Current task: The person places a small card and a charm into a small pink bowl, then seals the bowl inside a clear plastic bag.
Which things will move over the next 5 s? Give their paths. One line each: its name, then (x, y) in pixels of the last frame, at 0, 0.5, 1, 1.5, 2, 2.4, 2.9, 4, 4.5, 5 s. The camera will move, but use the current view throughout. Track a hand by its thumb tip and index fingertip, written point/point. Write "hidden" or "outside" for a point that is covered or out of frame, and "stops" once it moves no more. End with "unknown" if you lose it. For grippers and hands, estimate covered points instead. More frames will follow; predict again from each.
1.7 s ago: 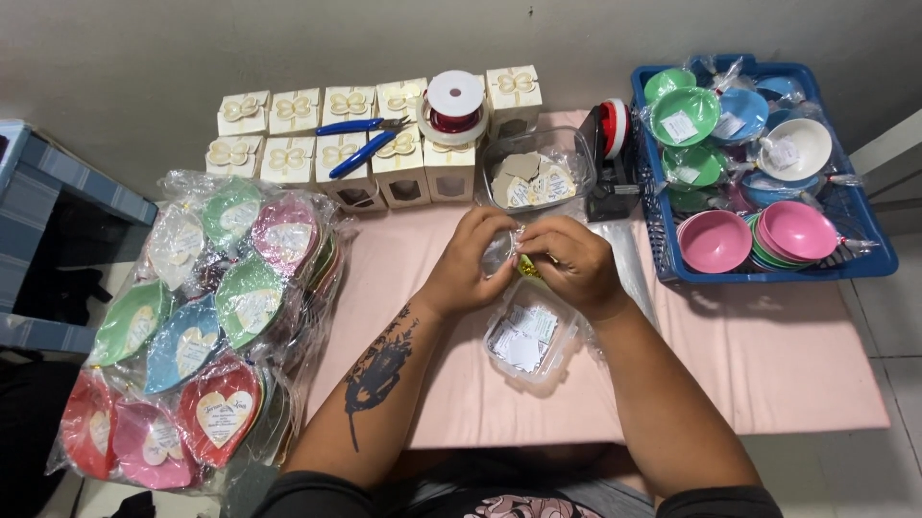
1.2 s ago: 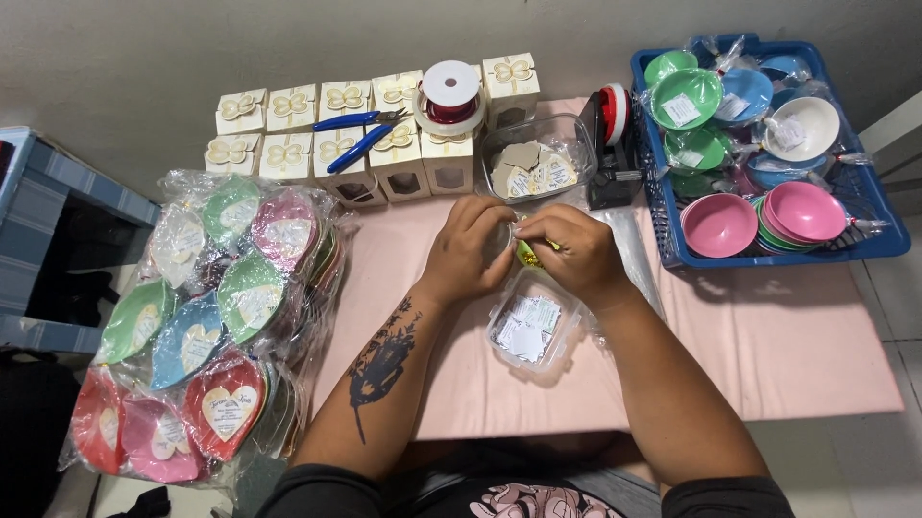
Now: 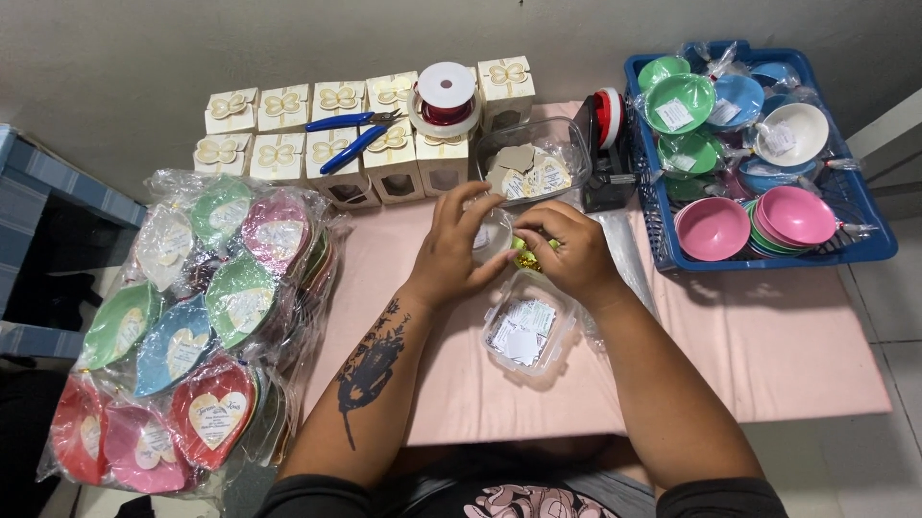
small white bowl in a clear plastic bag: (490, 236) (491, 227) (482, 231) (477, 242) (478, 245) (483, 247) (483, 237) (475, 242) (477, 247) (476, 249)
left hand: (517, 250)/(504, 198) (477, 221)/(484, 196) (490, 223)/(483, 218) (493, 238)/(495, 230) (495, 239)/(495, 233) (498, 239)/(496, 232) (501, 242)/(495, 234) (498, 245)/(489, 244) (501, 257)/(489, 229) (502, 258)/(497, 237)
right hand: (518, 227)/(513, 223) (526, 220)/(523, 218) (512, 234)/(506, 240) (505, 244)/(503, 246) (509, 247)/(505, 246) (510, 237)/(506, 234) (511, 238)/(507, 239) (511, 234)/(504, 237) (504, 246)/(499, 248) (502, 240)/(493, 233)

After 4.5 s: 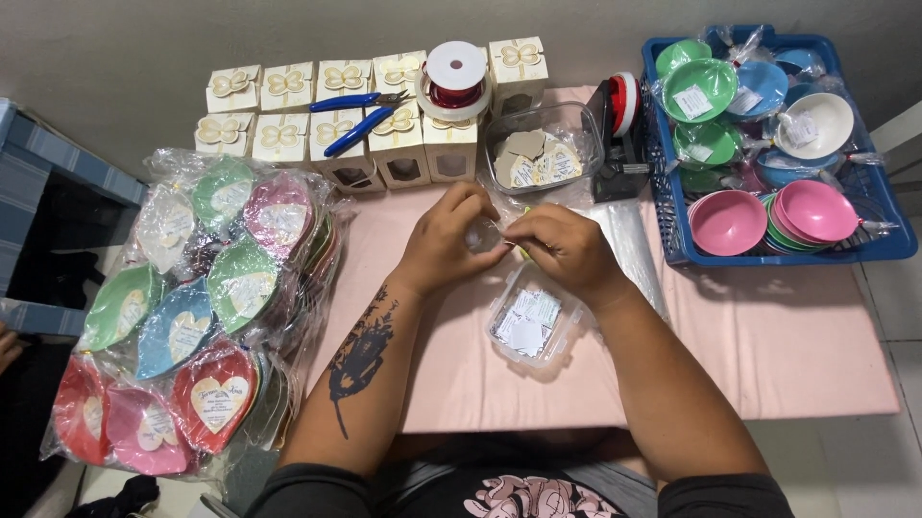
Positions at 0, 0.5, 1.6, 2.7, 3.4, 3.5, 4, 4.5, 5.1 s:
small white bowl in a clear plastic bag: (481, 236) (481, 237) (473, 257) (479, 268) (474, 270) (478, 268) (484, 252) (475, 243) (477, 253)
left hand: (506, 246)/(495, 217) (507, 248)/(502, 226) (498, 228)/(501, 237) (512, 240)/(511, 248) (506, 243)/(503, 255) (507, 241)/(506, 249) (510, 240)/(509, 231) (505, 234)/(505, 234) (497, 228)/(496, 231)
right hand: (510, 235)/(504, 237) (508, 229)/(498, 221) (514, 238)/(505, 196) (525, 220)/(507, 211) (506, 239)/(498, 230) (507, 234)/(503, 229) (510, 222)/(513, 228) (533, 201)/(537, 217) (543, 243)/(542, 232)

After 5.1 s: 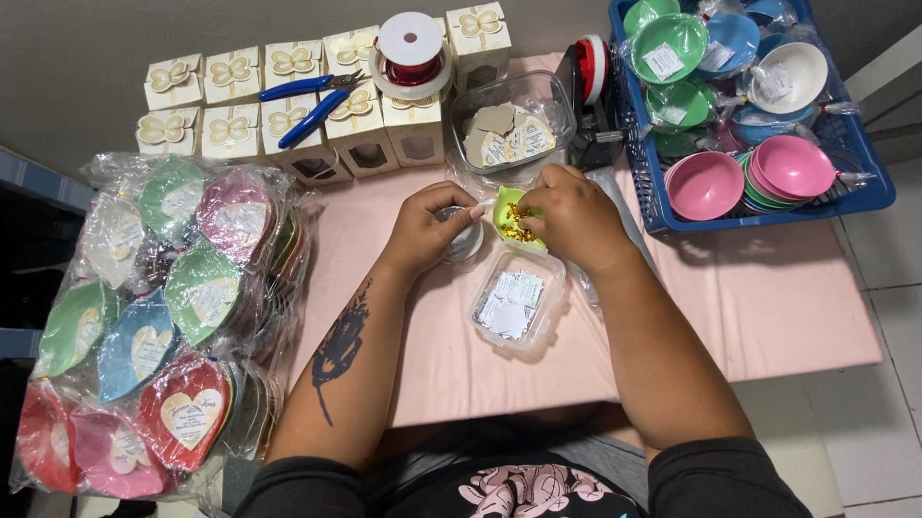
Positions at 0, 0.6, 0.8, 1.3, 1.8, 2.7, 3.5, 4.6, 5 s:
gold twist tie: hidden hidden hidden (508, 211) (500, 193) (491, 202) stops
right hand: (529, 222)/(527, 211) (523, 216)/(520, 212) (526, 218)/(520, 211) (523, 223)/(511, 209) (507, 203)/(502, 179) (501, 208)/(497, 194) (497, 209)/(494, 190) (500, 212)/(498, 177) (496, 207)/(494, 191)

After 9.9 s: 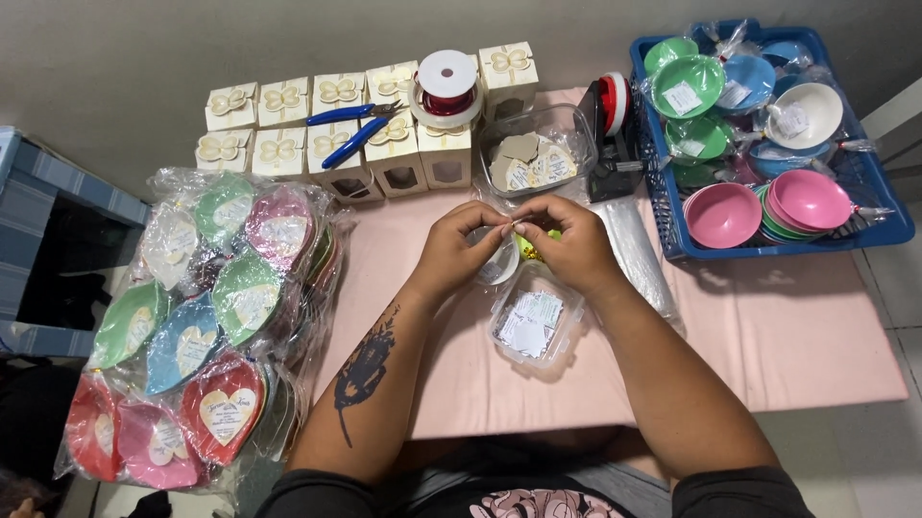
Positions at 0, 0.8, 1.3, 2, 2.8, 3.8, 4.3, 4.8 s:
right hand: (517, 227)/(514, 211) (515, 224)/(510, 218) (514, 226)/(510, 216) (517, 228)/(526, 184) (526, 216)/(526, 179) (521, 232)/(522, 226) (520, 234)/(521, 227) (514, 228)/(514, 233)

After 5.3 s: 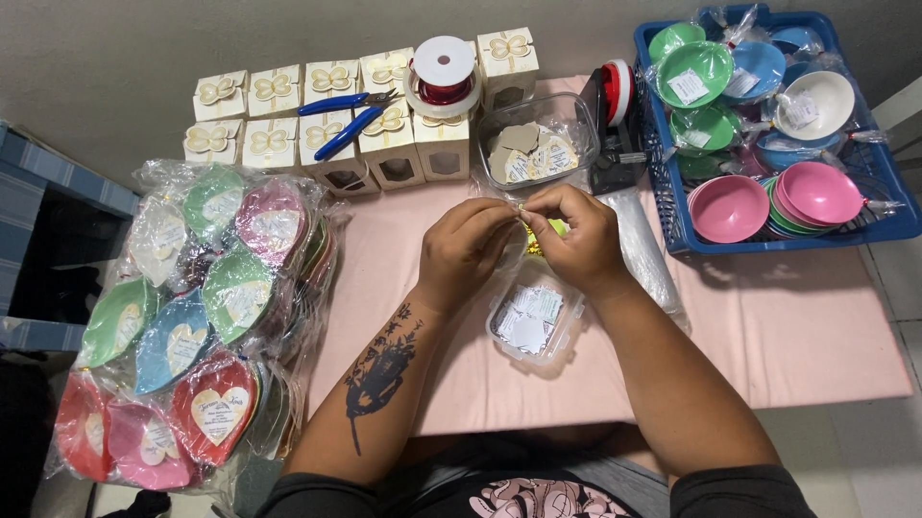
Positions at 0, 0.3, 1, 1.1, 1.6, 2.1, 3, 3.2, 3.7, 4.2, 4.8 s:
small white bowl in a clear plastic bag: (509, 246) (511, 245) (501, 243) (500, 244) (497, 234) (500, 218) (548, 217) (624, 181) outside (890, 161) (890, 161)
left hand: (512, 221)/(519, 212) (514, 218)/(517, 209) (509, 226)/(509, 217) (507, 225)/(506, 218) (502, 222)/(499, 199) (470, 202)/(478, 190) (469, 189)/(493, 192) (479, 191)/(499, 194) (492, 198)/(506, 200) (504, 198)/(517, 200) (544, 247)/(553, 237)
right hand: (526, 212)/(528, 208) (528, 209)/(527, 205) (520, 214)/(514, 207) (521, 215)/(514, 209) (533, 208)/(533, 209) (541, 203)/(541, 204) (599, 206)/(586, 195) (684, 186)/(671, 169) outside (893, 220)/(894, 207) (665, 315)/(656, 293)

